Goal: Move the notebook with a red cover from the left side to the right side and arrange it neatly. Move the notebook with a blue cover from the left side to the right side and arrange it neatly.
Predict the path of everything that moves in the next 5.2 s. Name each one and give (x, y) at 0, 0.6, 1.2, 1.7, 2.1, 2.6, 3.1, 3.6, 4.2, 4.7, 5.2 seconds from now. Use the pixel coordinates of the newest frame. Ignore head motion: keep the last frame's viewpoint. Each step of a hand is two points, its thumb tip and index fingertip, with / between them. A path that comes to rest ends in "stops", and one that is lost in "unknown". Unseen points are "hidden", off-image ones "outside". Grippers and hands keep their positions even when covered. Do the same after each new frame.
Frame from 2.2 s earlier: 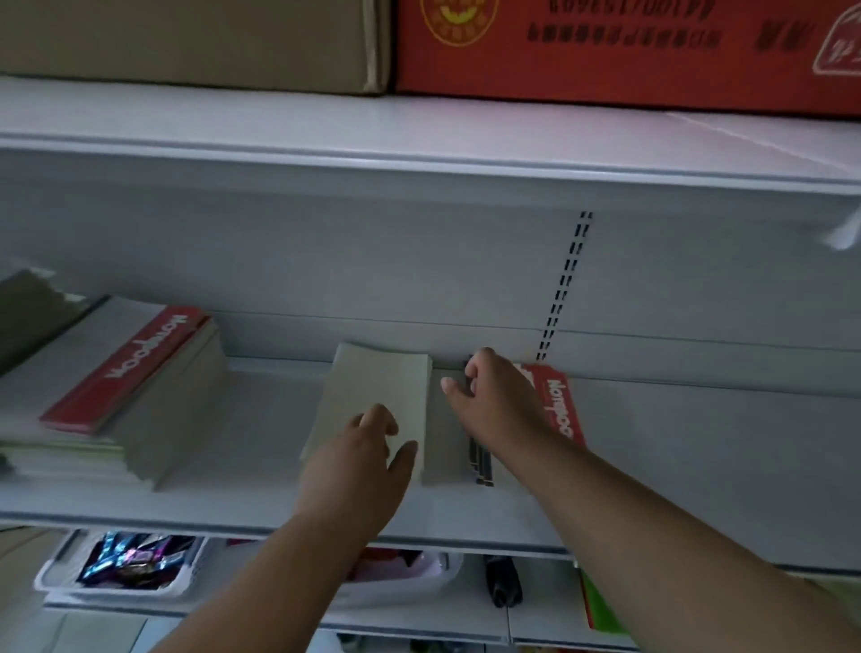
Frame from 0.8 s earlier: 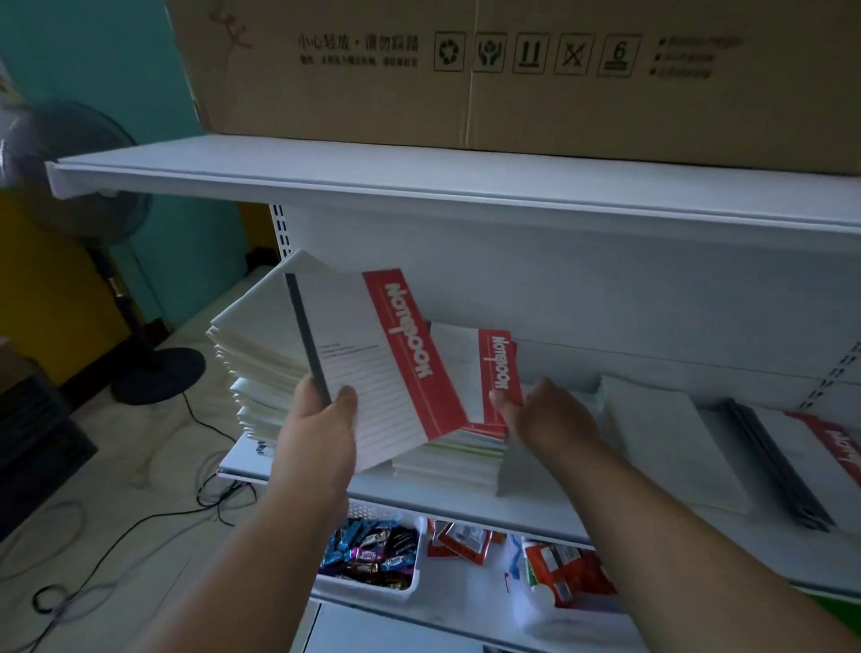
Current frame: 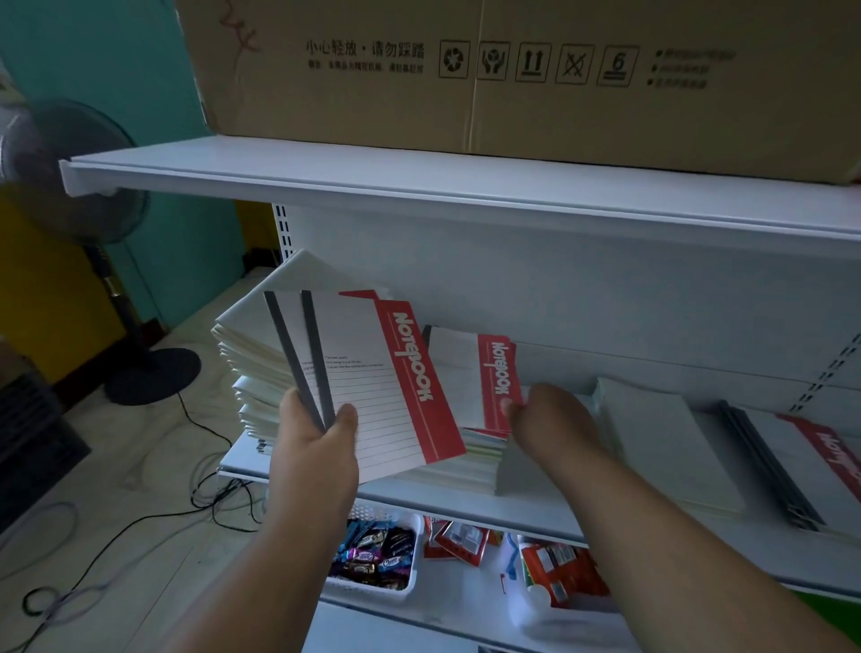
red-striped notebook: (296, 343) (455, 359) hidden hidden hidden hidden hidden hidden hidden hidden hidden
red-striped notebook: (381, 384) (539, 398) outside (818, 475) stops
red-striped notebook: hidden hidden (453, 369) (453, 369) (453, 369) (453, 369) (468, 379) (375, 363) (311, 326) (292, 318) (458, 347)
red-striped notebook: hidden hidden hidden hidden hidden hidden hidden (474, 376) (399, 359) (364, 355) (613, 342)
blue-striped notebook: hidden hidden hidden hidden hidden hidden hidden hidden (484, 355) (490, 349) (547, 414)
left hand: (345, 400)/(343, 383) (510, 428)/(503, 398) (851, 502)/outside (792, 489)/(770, 463) (832, 483)/(801, 464) (546, 466)/(538, 448) (380, 421)/(379, 407) (354, 382)/(352, 363) (365, 373)/(362, 358) (346, 381)/(350, 356) (510, 429)/(513, 401)
right hand: (510, 398)/(523, 419) (614, 399)/(624, 406) outside (845, 455)/(842, 446) (840, 417)/(847, 406) (626, 381)/(637, 372) (506, 394)/(524, 415) (487, 356)/(503, 383) (445, 377)/(449, 394) (555, 371)/(545, 383) (579, 366)/(573, 385)

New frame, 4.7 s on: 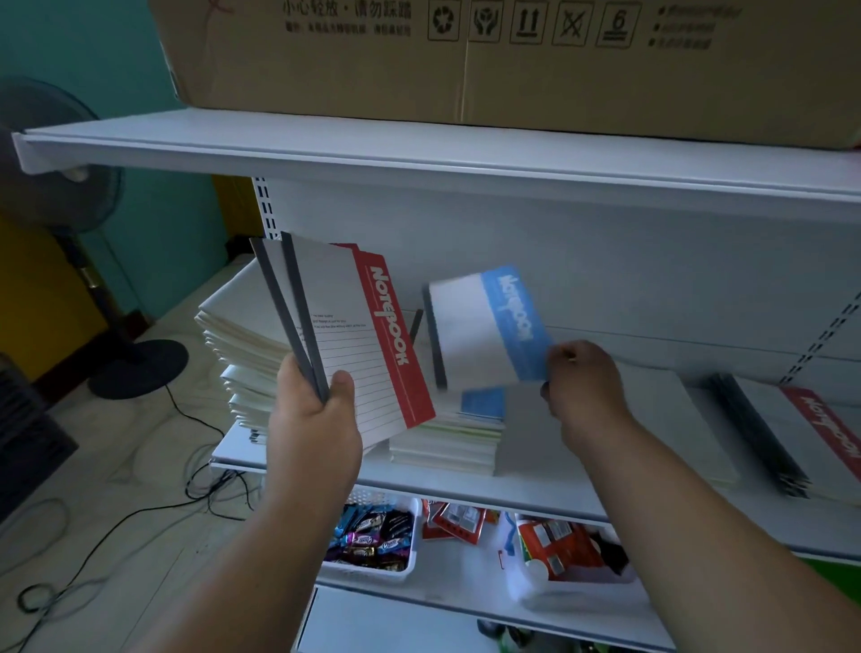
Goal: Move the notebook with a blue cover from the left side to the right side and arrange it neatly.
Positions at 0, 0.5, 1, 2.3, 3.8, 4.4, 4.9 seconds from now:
red-striped notebook: (280, 303) (454, 328) hidden hidden hidden hidden hidden
red-striped notebook: (358, 339) (614, 319) hidden hidden hidden hidden hidden
blue-striped notebook: (487, 330) (548, 393) (848, 456) (805, 430) stops
blue-striped notebook: (474, 404) (474, 404) (474, 404) (474, 404) (361, 332) hidden hidden
bunch of blue-striped notebooks: hidden hidden hidden hidden (455, 316) (370, 341) (365, 337)
left hand: (340, 367)/(344, 340) (511, 410)/(514, 382) (811, 453)/(803, 447) (680, 417)/(676, 401) (343, 370)/(351, 356) (351, 380)/(353, 360) (354, 373)/(362, 356)
right hand: (553, 350)/(543, 363) (579, 344)/(573, 363) outside (711, 375)/(717, 369) (516, 352)/(507, 363) (528, 372)/(535, 386) (545, 353)/(547, 370)

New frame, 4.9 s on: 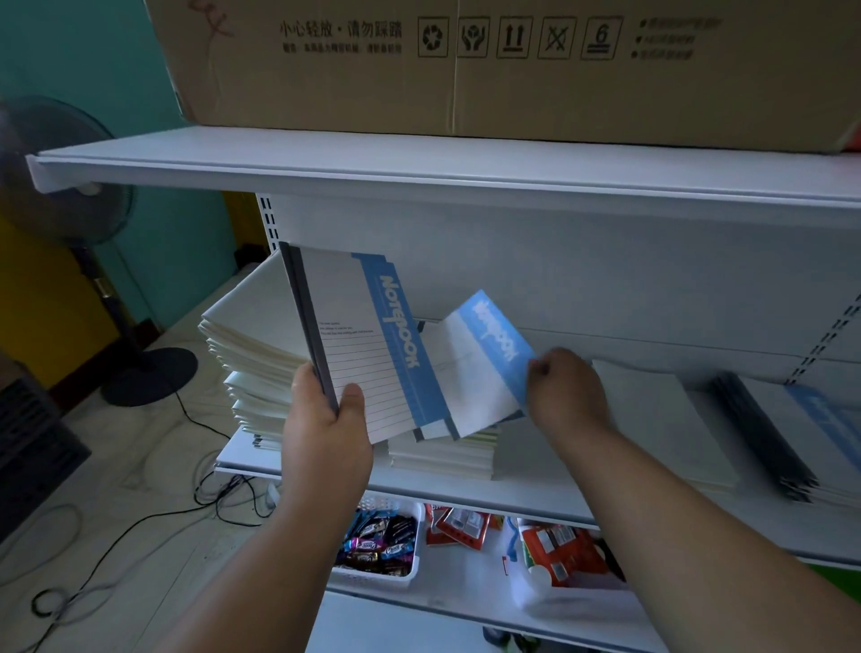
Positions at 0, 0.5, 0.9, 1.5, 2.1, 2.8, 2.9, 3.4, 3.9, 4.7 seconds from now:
bunch of blue-striped notebooks: (363, 343) (406, 343) (393, 351) (446, 350) (741, 430) (790, 442) (791, 442) (801, 435) stops
blue-striped notebook: hidden (483, 351) (477, 386) (433, 379) (397, 374) (397, 374) (397, 374) (397, 374) (441, 389) (347, 318)
left hand: (349, 379)/(356, 362) (385, 383)/(375, 364) (371, 392)/(362, 375) (435, 382)/(426, 360) (725, 441)/(756, 443) (782, 433)/(760, 433) (784, 434)/(766, 441) (661, 437)/(646, 425) (407, 408)/(408, 401) (331, 367)/(345, 359)
right hand: (540, 358)/(543, 374) (475, 370)/(492, 404) (497, 390)/(518, 391) (550, 374)/(545, 400) (805, 389)/(813, 407) (836, 404)/(850, 409) (833, 407)/outside (712, 395)/(732, 391) (510, 399)/(519, 419) (543, 367)/(540, 371)

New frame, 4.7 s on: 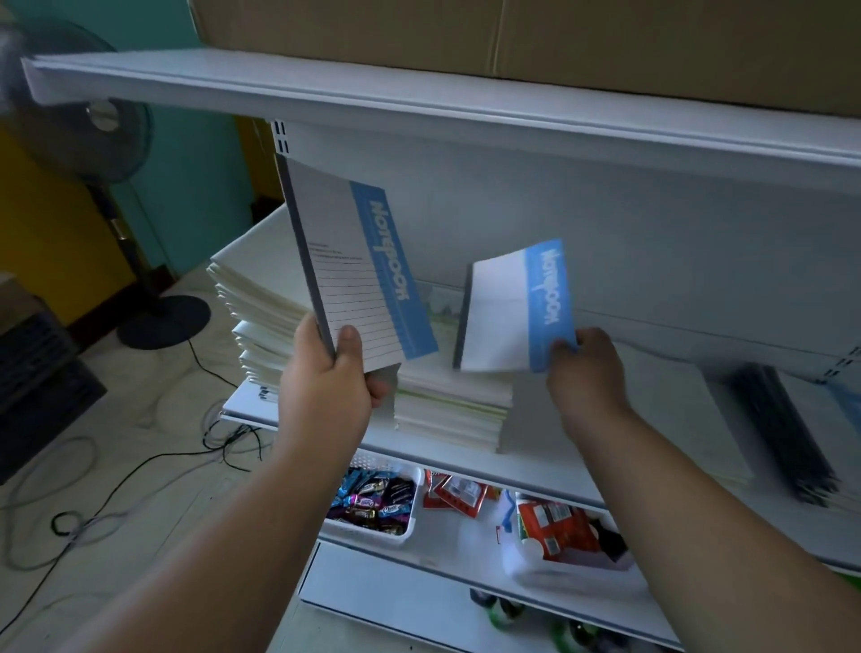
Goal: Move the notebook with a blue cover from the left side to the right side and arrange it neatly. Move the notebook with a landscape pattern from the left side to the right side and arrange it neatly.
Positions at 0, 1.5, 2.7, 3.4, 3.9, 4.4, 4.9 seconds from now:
blue-striped notebook: (361, 276) (438, 308) hidden hidden hidden hidden hidden
blue-striped notebook: (514, 310) (505, 354) (846, 449) (831, 440) stops
red-roof landscape notebook: (444, 343) (444, 343) (444, 343) (444, 343) (479, 334) (419, 327) (439, 306)
left hand: (342, 322)/(357, 315) (456, 382)/(462, 374) (819, 438)/(802, 446) (550, 384)/(545, 415) (440, 359)/(412, 353) (383, 331)/(399, 320) (394, 317)/(407, 309)
right hand: (563, 343)/(559, 348) (550, 311)/(548, 328) outside (600, 367)/(620, 385) (531, 336)/(541, 351) (489, 360)/(520, 379) (519, 309)/(500, 336)

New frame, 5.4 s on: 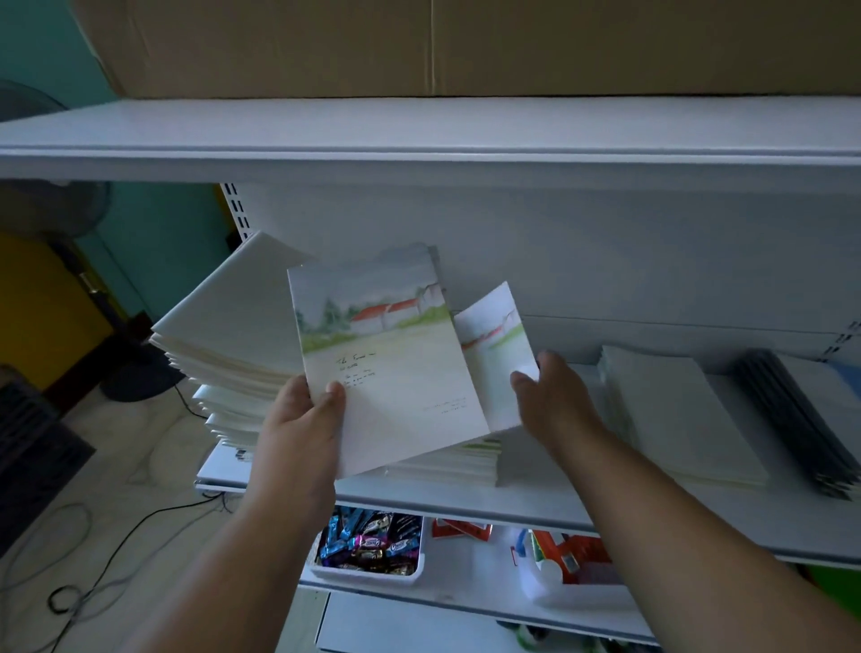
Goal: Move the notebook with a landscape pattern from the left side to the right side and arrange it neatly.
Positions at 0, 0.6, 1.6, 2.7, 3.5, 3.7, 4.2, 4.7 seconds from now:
red-roof landscape notebook: (386, 361) (657, 433) outside outside stops
red-roof landscape notebook: hidden (442, 382) (442, 382) (442, 382) (442, 382) (442, 382) (472, 357) (376, 345)
left hand: (335, 384)/(346, 370) (610, 426)/(603, 409) outside outside (529, 467)/(518, 450) (457, 426)/(453, 411) (402, 418)/(382, 395) (328, 386)/(335, 368)
right hand: (513, 371)/(522, 372) (759, 340)/(712, 381) outside outside (548, 387)/(560, 373) (486, 381)/(515, 374) (505, 371)/(515, 386) (491, 402)/(511, 425)

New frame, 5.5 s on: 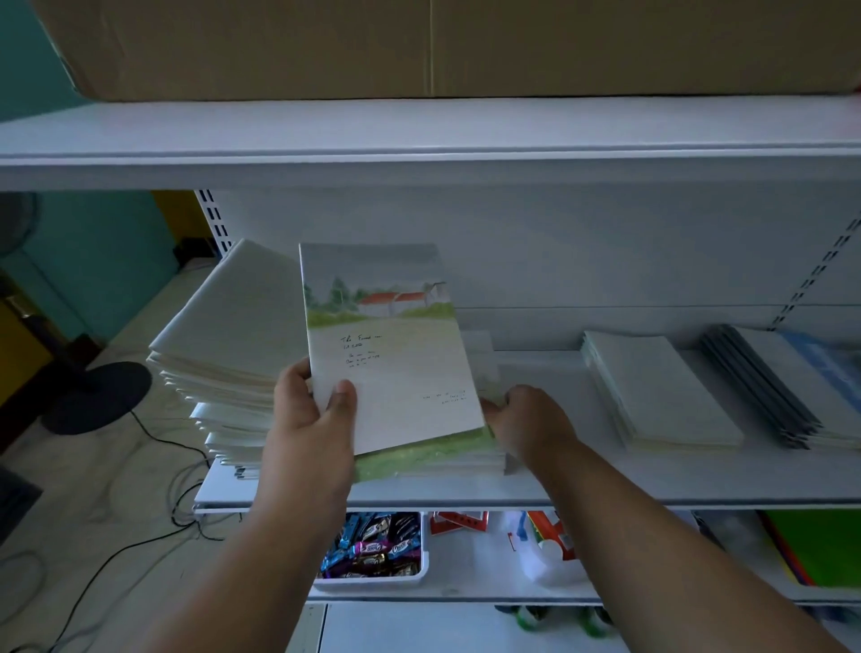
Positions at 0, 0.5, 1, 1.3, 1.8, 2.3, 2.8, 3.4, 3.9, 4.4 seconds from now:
red-roof landscape notebook: (390, 347) (448, 337) (776, 442) outside outside outside outside hidden hidden hidden
green meadow landscape notebook: (424, 454) (470, 452) (769, 566) outside outside outside outside hidden hidden hidden
green meadow landscape notebook: hidden hidden (432, 393) (432, 393) (432, 393) (432, 393) (432, 393) (432, 393) (432, 393) (464, 375)
left hand: (341, 377)/(335, 357) (395, 376)/(383, 329) (709, 436)/(692, 387) outside outside outside outside (762, 517)/(783, 502) (489, 430)/(499, 411) (429, 407)/(406, 389)
right hand: (480, 401)/(507, 421) (529, 366)/(512, 368) (831, 362)/(795, 374) outside outside outside outside (744, 413)/(730, 390) (491, 389)/(514, 362) (515, 373)/(515, 383)

